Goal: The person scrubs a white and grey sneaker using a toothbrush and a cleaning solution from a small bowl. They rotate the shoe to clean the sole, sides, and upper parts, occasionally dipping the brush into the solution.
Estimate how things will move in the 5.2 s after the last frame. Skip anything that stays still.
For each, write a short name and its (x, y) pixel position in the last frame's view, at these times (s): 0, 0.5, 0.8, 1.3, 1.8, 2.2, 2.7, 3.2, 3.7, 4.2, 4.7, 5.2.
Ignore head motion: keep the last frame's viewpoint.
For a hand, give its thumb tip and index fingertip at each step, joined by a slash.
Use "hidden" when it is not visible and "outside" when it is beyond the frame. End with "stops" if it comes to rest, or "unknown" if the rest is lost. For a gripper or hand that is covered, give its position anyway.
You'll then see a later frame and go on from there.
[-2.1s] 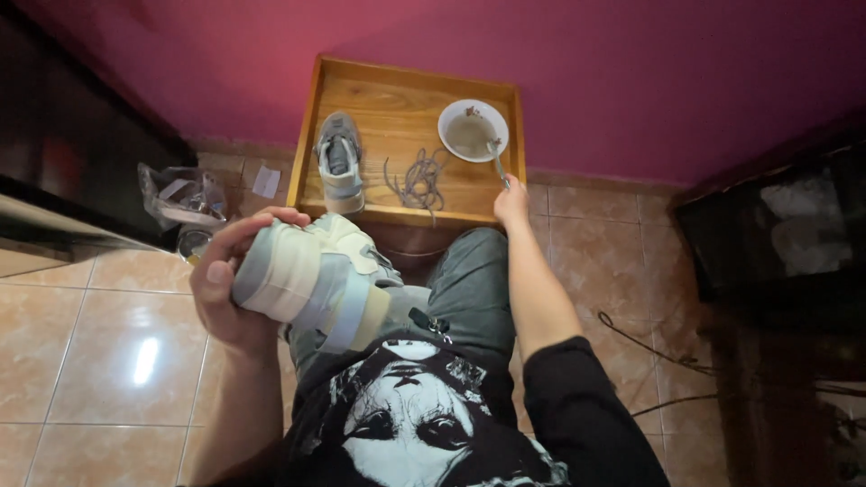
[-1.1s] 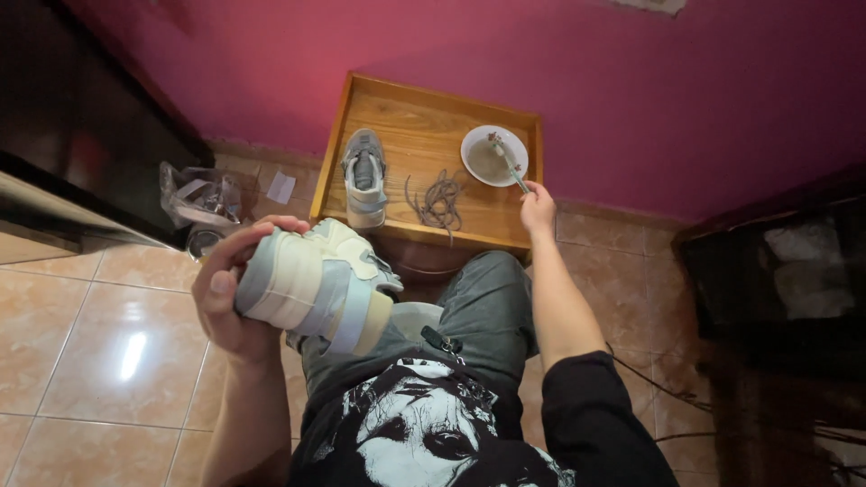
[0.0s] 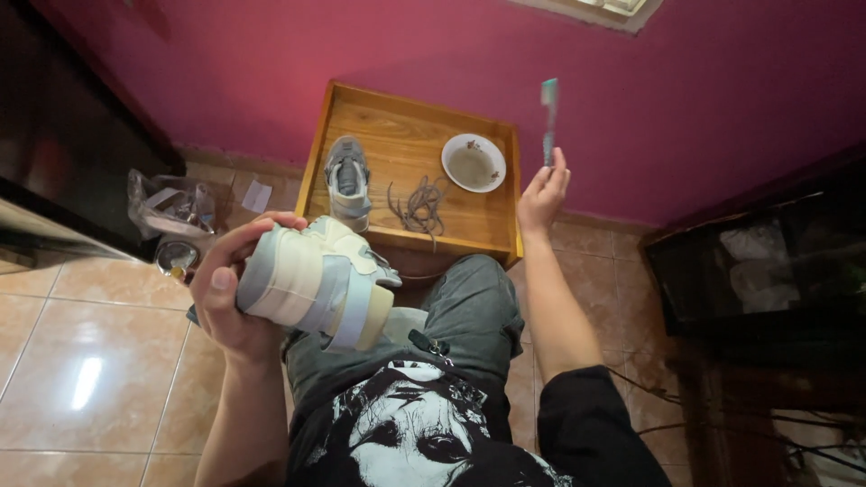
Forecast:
white and grey sneaker: (317, 280) (314, 281) (314, 275) (321, 254) (351, 269) (352, 307) (347, 325) (346, 336) (355, 343) (360, 345) (365, 352) (362, 358)
green toothbrush: (549, 127) (527, 139) (586, 157) (513, 174) (521, 202) (421, 262) (416, 260) (435, 253) (419, 280) (423, 287) (419, 305) (440, 264)
left hand: (221, 274)/(275, 227) (219, 272)/(271, 229) (216, 273)/(264, 227) (230, 262)/(260, 215) (264, 267)/(306, 220) (264, 309)/(325, 248) (258, 333)/(328, 269) (262, 329)/(325, 283) (267, 321)/(342, 275) (272, 320)/(349, 278) (278, 328)/(355, 286) (278, 339)/(358, 294)
right hand: (549, 169)/(556, 149) (527, 178)/(531, 162) (555, 186)/(580, 174) (507, 208)/(501, 202) (538, 205)/(512, 221) (446, 247)/(482, 249) (448, 242)/(492, 244) (467, 236)/(508, 237) (442, 255)/(493, 262) (454, 266)/(497, 275) (445, 287)/(481, 277) (470, 253)/(500, 249)

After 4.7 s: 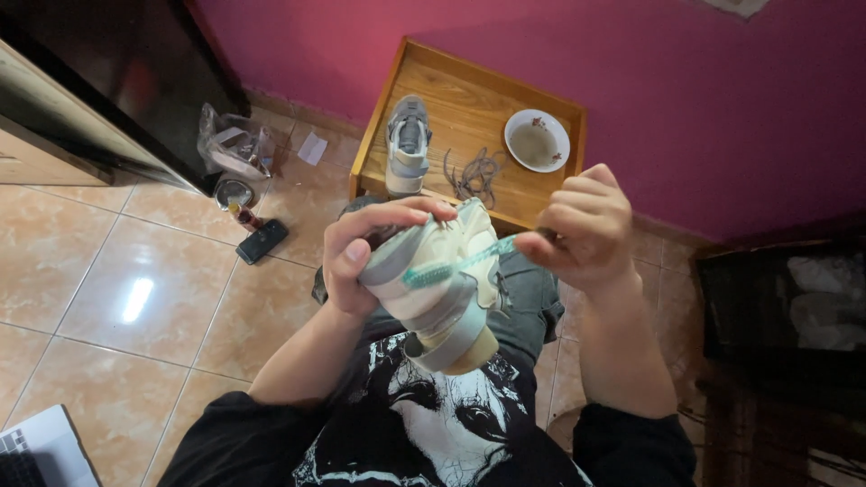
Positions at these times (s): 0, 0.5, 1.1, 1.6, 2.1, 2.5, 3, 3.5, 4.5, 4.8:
white and grey sneaker: (433, 284) (432, 287) (430, 299) (433, 293) (445, 282) (440, 284) (425, 297) (417, 306) (445, 245) (455, 235)
green toothbrush: (482, 256) (510, 218) (528, 219) (495, 247) (515, 225) (521, 212) (486, 258) (477, 260) (494, 211) (497, 210)
left hand: (357, 243)/(430, 220) (358, 252)/(434, 226) (357, 260)/(434, 233) (363, 254)/(435, 226) (381, 228)/(438, 202) (379, 230)/(435, 202) (360, 253)/(436, 232) (341, 261)/(414, 245) (393, 184)/(436, 172) (404, 178)/(438, 169)
right hand: (515, 240)/(549, 240) (548, 209)/(573, 213) (563, 206)/(580, 214) (537, 212)/(564, 226) (557, 201)/(587, 215) (557, 186)/(588, 210) (520, 226)/(549, 237) (514, 232)/(538, 237) (521, 190)/(562, 206) (524, 196)/(564, 208)

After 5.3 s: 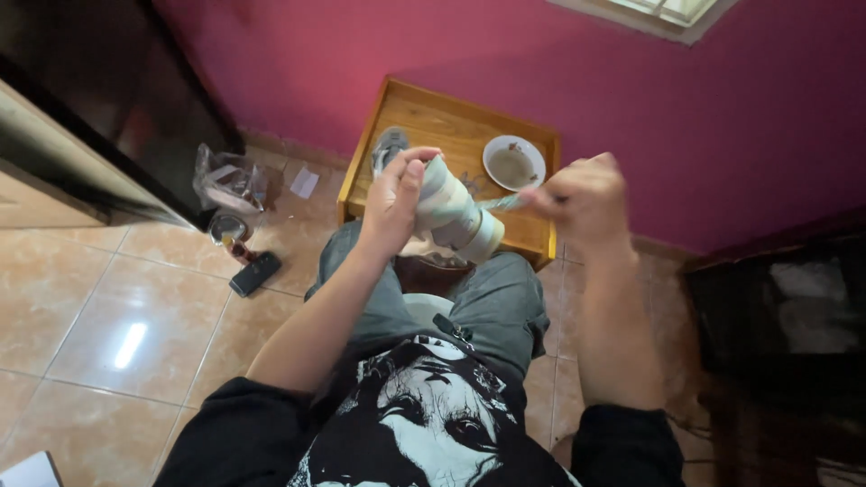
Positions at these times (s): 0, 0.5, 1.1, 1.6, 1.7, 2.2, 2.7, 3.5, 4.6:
white and grey sneaker: (449, 214) (483, 206) (520, 210) (534, 222) (536, 227) (526, 232) (495, 259) (472, 265) (422, 265)
green toothbrush: (492, 204) (515, 194) (554, 202) (564, 216) (584, 198) (562, 205) (542, 222) (523, 224) (489, 231)
left hand: (415, 159)/(437, 149) (446, 142)/(476, 131) (483, 152)/(511, 134) (502, 164)/(531, 146) (507, 168)/(534, 149) (495, 171)/(523, 152) (434, 210)/(492, 203) (399, 220)/(462, 212) (343, 214)/(398, 200)
right hand: (517, 189)/(551, 206) (544, 177)/(582, 204) (590, 185)/(621, 218) (606, 200)/(636, 220) (630, 184)/(656, 206) (607, 186)/(638, 203) (590, 206)/(614, 220) (561, 215)/(568, 236) (518, 225)/(537, 249)

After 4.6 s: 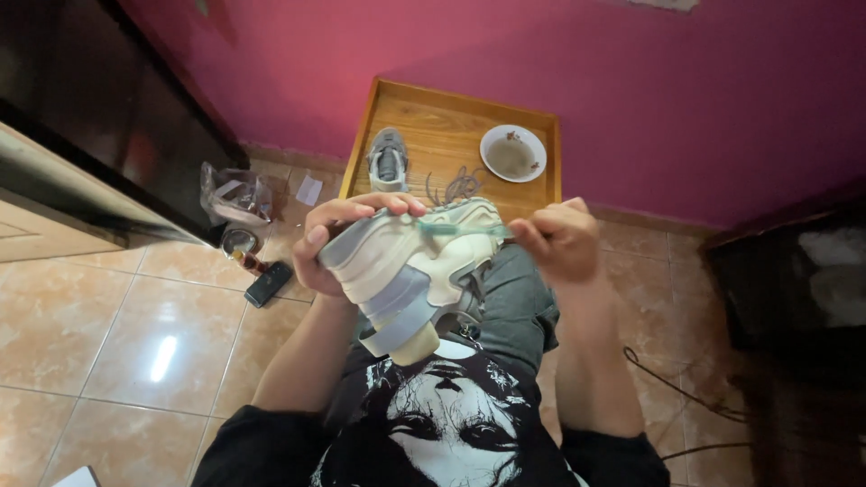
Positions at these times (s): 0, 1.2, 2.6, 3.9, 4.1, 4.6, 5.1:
white and grey sneaker: (406, 276) (384, 261) (484, 222) (654, 206) (700, 243) (791, 342) (785, 342)
green toothbrush: (482, 230) (445, 252) (533, 230) (674, 229) (719, 261) (798, 353) (786, 352)
left hand: (321, 232)/(374, 213) (313, 255)/(370, 231) (434, 180)/(480, 163) (625, 144)/(668, 141) (678, 178)/(725, 177) (775, 264)/(832, 273) (764, 258)/(822, 267)
right hand: (510, 222)/(533, 244) (468, 242)/(502, 263) (566, 235)/(573, 262) (712, 262)/(701, 295) (756, 304)/(739, 336) (830, 407)/(802, 436) (818, 391)/(797, 420)

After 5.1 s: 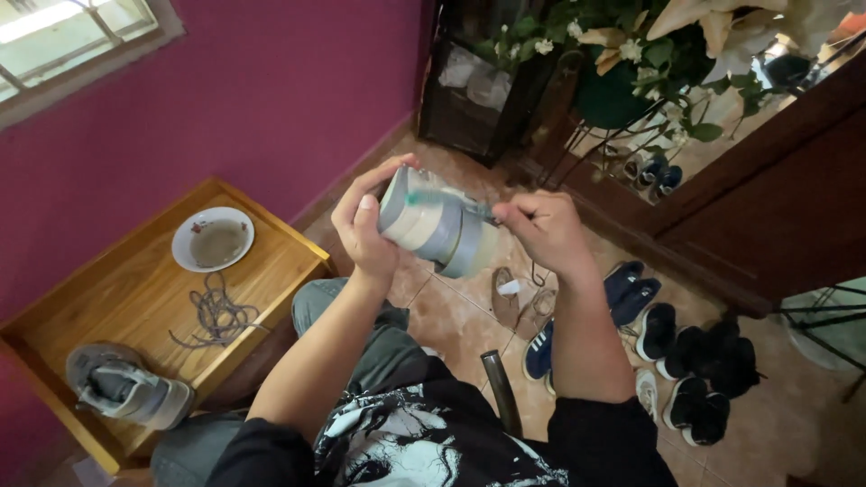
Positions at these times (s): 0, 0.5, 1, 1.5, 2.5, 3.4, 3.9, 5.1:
white and grey sneaker: (437, 223) (391, 211) (317, 194) (291, 186) (453, 233) (387, 263) (380, 267) (233, 423)
green toothbrush: (463, 204) (419, 180) (340, 195) (308, 182) (472, 212) (430, 240) (423, 229) (273, 383)
left hand: (371, 197)/(402, 165) (316, 192)/(348, 155) (233, 183)/(270, 146) (207, 176)/(247, 143) (390, 208)/(419, 182) (318, 243)/(352, 201) (304, 253)/(338, 209) (169, 457)/(165, 421)
right hand: (492, 208)/(507, 229) (461, 183)/(472, 200) (370, 192)/(398, 207) (340, 169)/(363, 190) (513, 218)/(521, 236) (456, 234)/(476, 248) (460, 227)/(473, 239) (286, 362)/(308, 363)

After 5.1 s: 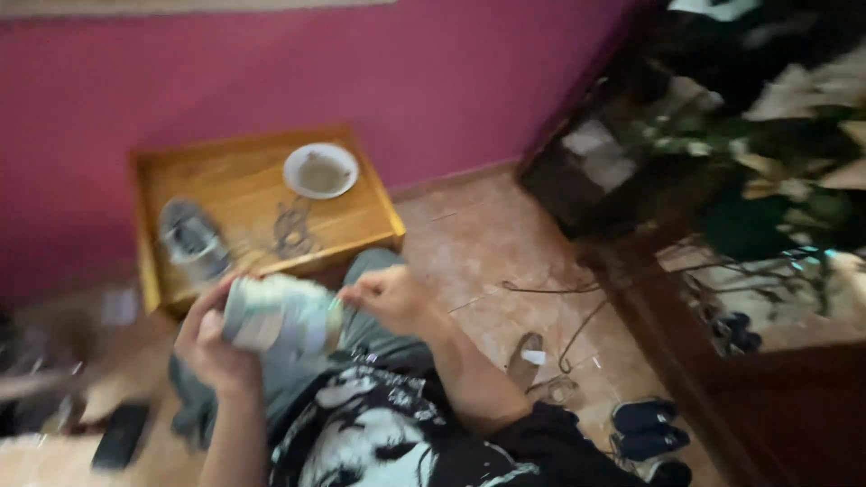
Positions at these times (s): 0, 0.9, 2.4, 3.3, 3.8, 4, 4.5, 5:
white and grey sneaker: (281, 315) (276, 342) (289, 365) (283, 367) (276, 384) (275, 388) stops
green toothbrush: (325, 303) (327, 307) (325, 337) (323, 291) (328, 300) (303, 333) (325, 300) (329, 312)
left hand: (224, 311)/(235, 280) (192, 335)/(227, 289) (219, 337)/(264, 301) (200, 352)/(248, 304) (177, 375)/(225, 320) (179, 376)/(219, 316) (183, 373)/(215, 311) (177, 379)/(210, 314)
right hand: (346, 292)/(360, 304) (353, 293)/(370, 310) (352, 317)/(375, 324) (360, 285)/(377, 304) (356, 291)/(378, 307) (338, 321)/(361, 335) (359, 292)/(383, 313) (362, 290)/(378, 314)

